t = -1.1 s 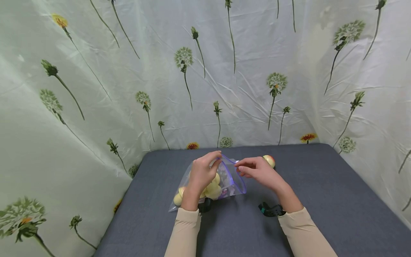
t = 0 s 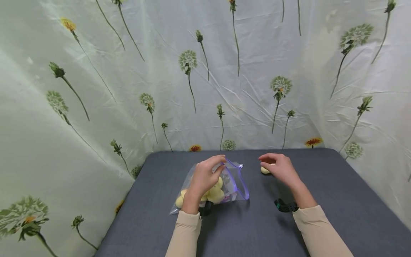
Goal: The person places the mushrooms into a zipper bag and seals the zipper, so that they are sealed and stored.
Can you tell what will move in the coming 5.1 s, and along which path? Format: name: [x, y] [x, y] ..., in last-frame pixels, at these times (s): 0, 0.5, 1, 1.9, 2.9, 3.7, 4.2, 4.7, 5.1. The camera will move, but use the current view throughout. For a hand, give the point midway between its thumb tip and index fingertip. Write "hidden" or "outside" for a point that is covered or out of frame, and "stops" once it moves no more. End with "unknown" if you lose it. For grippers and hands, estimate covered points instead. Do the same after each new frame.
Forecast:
cream toy mushroom with reddish cap: [267, 168] [267, 168] [266, 168] [266, 171] [269, 170] [269, 172] [266, 174] [260, 175] [253, 177]
right hand: [259, 162] [261, 163] [262, 168] [263, 173] [264, 170] [265, 169] [262, 170] [256, 171] [251, 173]

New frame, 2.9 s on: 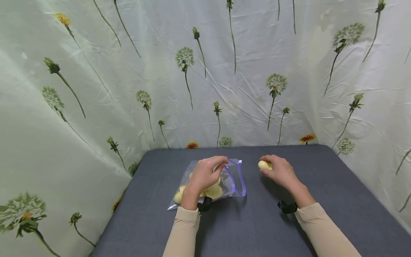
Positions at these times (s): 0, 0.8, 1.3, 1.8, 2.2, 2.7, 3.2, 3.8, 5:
cream toy mushroom with reddish cap: [265, 166] [265, 167] [262, 169] [256, 170] [249, 172] [241, 176] [230, 181] [223, 186] [214, 188]
right hand: [260, 166] [261, 165] [258, 166] [253, 167] [248, 168] [239, 173] [231, 179] [226, 182] [217, 184]

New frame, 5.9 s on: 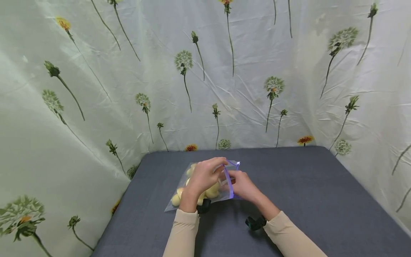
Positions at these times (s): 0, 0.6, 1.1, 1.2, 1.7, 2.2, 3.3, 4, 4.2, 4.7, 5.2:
clear zipper bag with purple seal: [204, 183] [206, 183] [208, 183] [208, 183] [208, 185] [207, 188] [208, 191] stops
left hand: [225, 167] [225, 167] [225, 167] [225, 167] [225, 170] [229, 182] [237, 199] [233, 160] [232, 156] [234, 160] [234, 162]
right hand: [219, 183] [230, 176] [239, 168] [240, 166] [238, 164] [239, 163] [237, 162] stops

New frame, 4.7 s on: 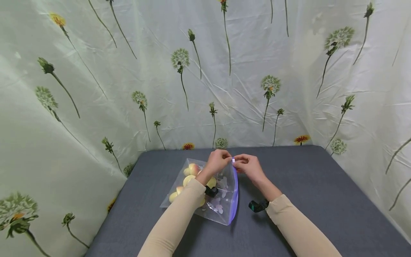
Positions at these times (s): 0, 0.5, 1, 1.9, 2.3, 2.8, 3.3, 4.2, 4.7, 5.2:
left hand: [231, 159] [231, 160] [229, 161] [228, 160] [228, 160] [227, 158] [226, 158] [225, 155] [224, 154] [222, 153]
right hand: [232, 161] [231, 160] [230, 162] [230, 166] [230, 168] [230, 167] [230, 169] [231, 172] [231, 174] [231, 176]

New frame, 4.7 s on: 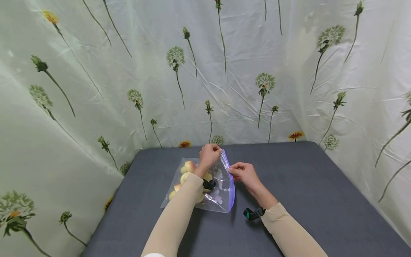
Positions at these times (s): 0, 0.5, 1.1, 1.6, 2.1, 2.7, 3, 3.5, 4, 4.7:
right hand: [227, 171] [227, 173] [227, 175] [228, 178] [230, 180] [232, 183] [232, 186] [234, 191] [236, 200] [237, 203]

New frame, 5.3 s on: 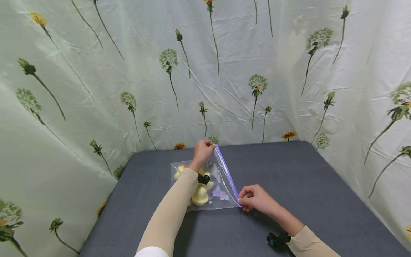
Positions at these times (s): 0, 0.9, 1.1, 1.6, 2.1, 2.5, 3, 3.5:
clear zipper bag with purple seal: [203, 183] [219, 181] [221, 180] [227, 180] stops
left hand: [214, 146] [230, 143] [233, 142] [238, 145] [236, 146] [232, 143] [226, 142] [214, 144]
right hand: [237, 203] [254, 206] [256, 205] [261, 207] [262, 207] [263, 207] [262, 205] [261, 198]

